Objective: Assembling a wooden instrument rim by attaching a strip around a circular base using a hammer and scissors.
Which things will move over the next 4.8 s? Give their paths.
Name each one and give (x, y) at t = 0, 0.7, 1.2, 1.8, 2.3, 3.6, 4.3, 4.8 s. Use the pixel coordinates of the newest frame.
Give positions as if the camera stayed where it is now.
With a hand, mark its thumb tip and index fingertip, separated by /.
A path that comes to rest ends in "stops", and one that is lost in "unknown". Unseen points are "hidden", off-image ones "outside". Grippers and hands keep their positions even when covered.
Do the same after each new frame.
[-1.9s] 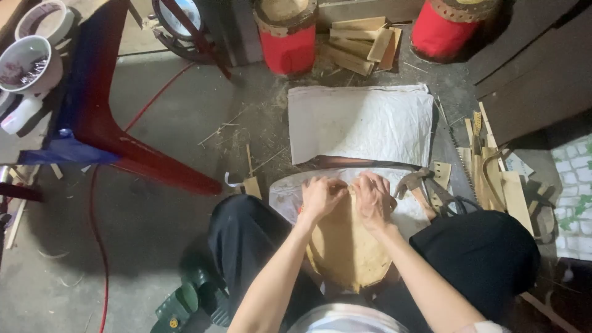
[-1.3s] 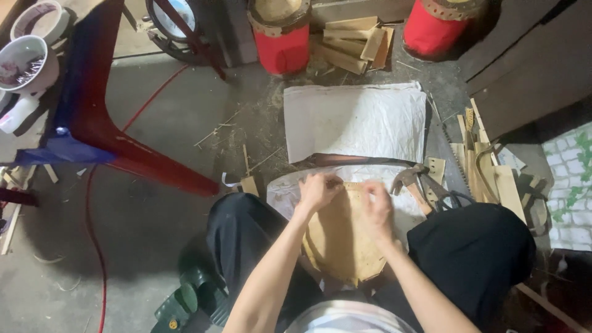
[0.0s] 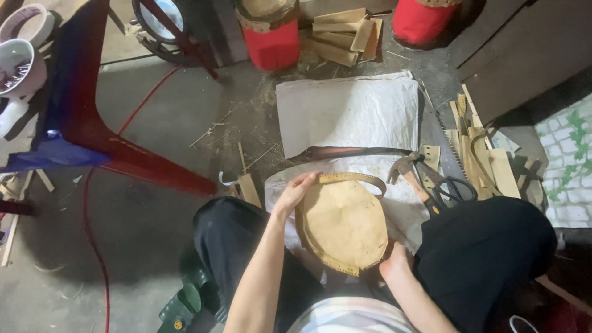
round drum with tan top: (343, 225) (342, 224) (343, 211) (338, 209) stops
yellow perforated rim strip: (333, 177) (332, 178) (313, 171) (300, 181) (303, 177) (310, 169) (300, 183) (301, 181)
left hand: (315, 173)/(319, 171) (314, 174)/(320, 173) (297, 175)/(304, 171) (286, 195)/(286, 196) (299, 175)/(299, 173) (306, 174)/(301, 167) (291, 185)/(289, 181) (296, 187)/(293, 183)
right hand: (399, 231)/(397, 227) (379, 229)/(379, 226) (389, 213)/(388, 210) (376, 185)/(379, 187) (371, 151)/(367, 147) (335, 184)/(324, 177) (310, 186)/(307, 181) (309, 200)/(301, 190)

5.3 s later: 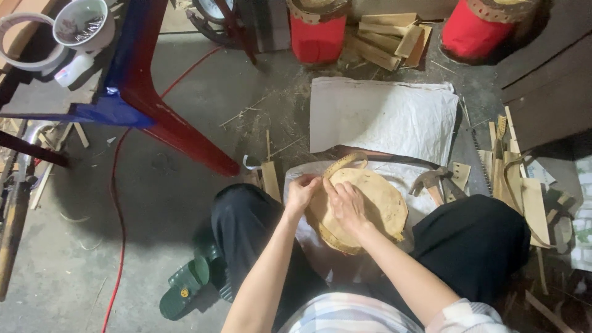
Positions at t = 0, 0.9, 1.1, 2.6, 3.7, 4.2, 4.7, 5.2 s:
left hand: (321, 175)/(318, 173) (322, 179)/(318, 174) (321, 178)/(318, 170) (313, 176)/(315, 171) (313, 186)/(312, 180) (318, 180)/(315, 175) stops
right hand: (331, 197)/(324, 181) (333, 198)/(324, 183) (334, 197)/(326, 184) (334, 199)/(326, 183) (333, 197)/(324, 180) (333, 198)/(324, 181) (331, 192)/(324, 185) (347, 190)/(343, 172)

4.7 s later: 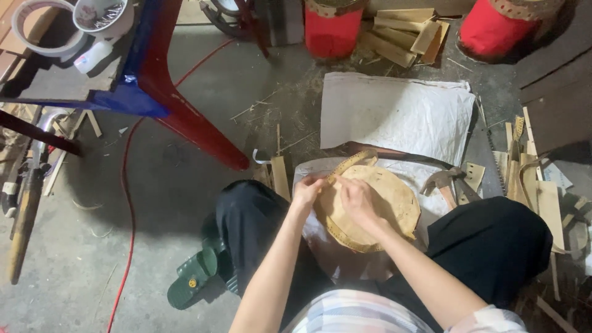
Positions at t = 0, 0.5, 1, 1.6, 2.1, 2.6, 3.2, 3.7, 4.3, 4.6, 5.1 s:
yellow perforated rim strip: (336, 172) (334, 174) (335, 174) (336, 170) (346, 161) stops
left hand: (327, 181)/(323, 177) (329, 179)/(324, 175) (327, 179)/(325, 175) (330, 179)/(331, 170) (340, 168)/(339, 167) (339, 169)/(339, 168) (339, 171)/(340, 169) (339, 171)/(337, 171) (341, 169)/(338, 168) (340, 170)/(339, 167) (342, 166)/(343, 163)
right hand: (341, 190)/(334, 182) (358, 188)/(354, 170) (384, 187)/(385, 171) (356, 190)/(342, 173) (357, 194)/(343, 170) (353, 195)/(348, 172) (353, 195)/(347, 175) (362, 189)/(354, 179) (352, 170)/(353, 171) (350, 189)/(350, 184) (351, 189)/(350, 183)

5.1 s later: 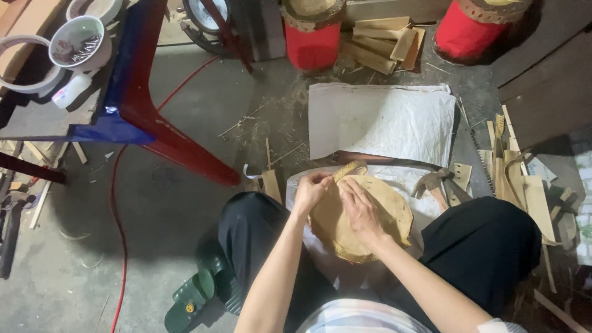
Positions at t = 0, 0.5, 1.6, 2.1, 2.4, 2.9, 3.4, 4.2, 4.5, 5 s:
yellow perforated rim strip: (338, 175) (337, 175) (337, 176) (333, 181) stops
left hand: (332, 179)/(333, 175) (333, 182)/(332, 177) (335, 186)/(334, 171) (333, 186)/(329, 178) (333, 185)/(330, 178) (334, 186)/(329, 179) (332, 189)/(329, 179) (334, 189)/(331, 179) (335, 188)/(331, 178) (323, 187)/(322, 179)
right hand: (343, 201)/(341, 195) (342, 200)/(345, 199) (355, 176)/(354, 171) (337, 179)/(335, 177) stops

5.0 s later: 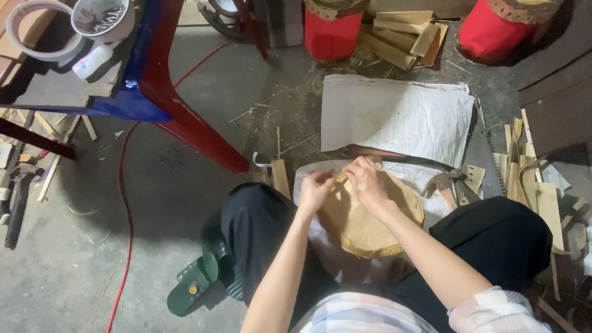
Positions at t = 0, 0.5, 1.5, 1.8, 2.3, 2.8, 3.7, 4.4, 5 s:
yellow perforated rim strip: (341, 177) (343, 175) (360, 164) (364, 161) (364, 159) (358, 164) (371, 161) (375, 159) (369, 160)
claw hammer with wooden handle: (446, 191) (446, 191) (446, 191) (451, 190) (448, 194) (472, 178) (369, 193) stops
left hand: (335, 180)/(335, 171) (343, 182)/(340, 173) (347, 176)/(347, 171) (349, 174)/(349, 170) (351, 170)/(350, 166) (350, 174)/(350, 169) (345, 173)/(347, 170) stops
right hand: (346, 173)/(345, 175) (349, 177)/(344, 171) (488, 155)/(485, 147) (451, 195)/(454, 199) (462, 208)/(460, 209) (464, 198)/(464, 197) (371, 216)/(371, 193) (371, 213)/(373, 191) (372, 218)/(371, 190)

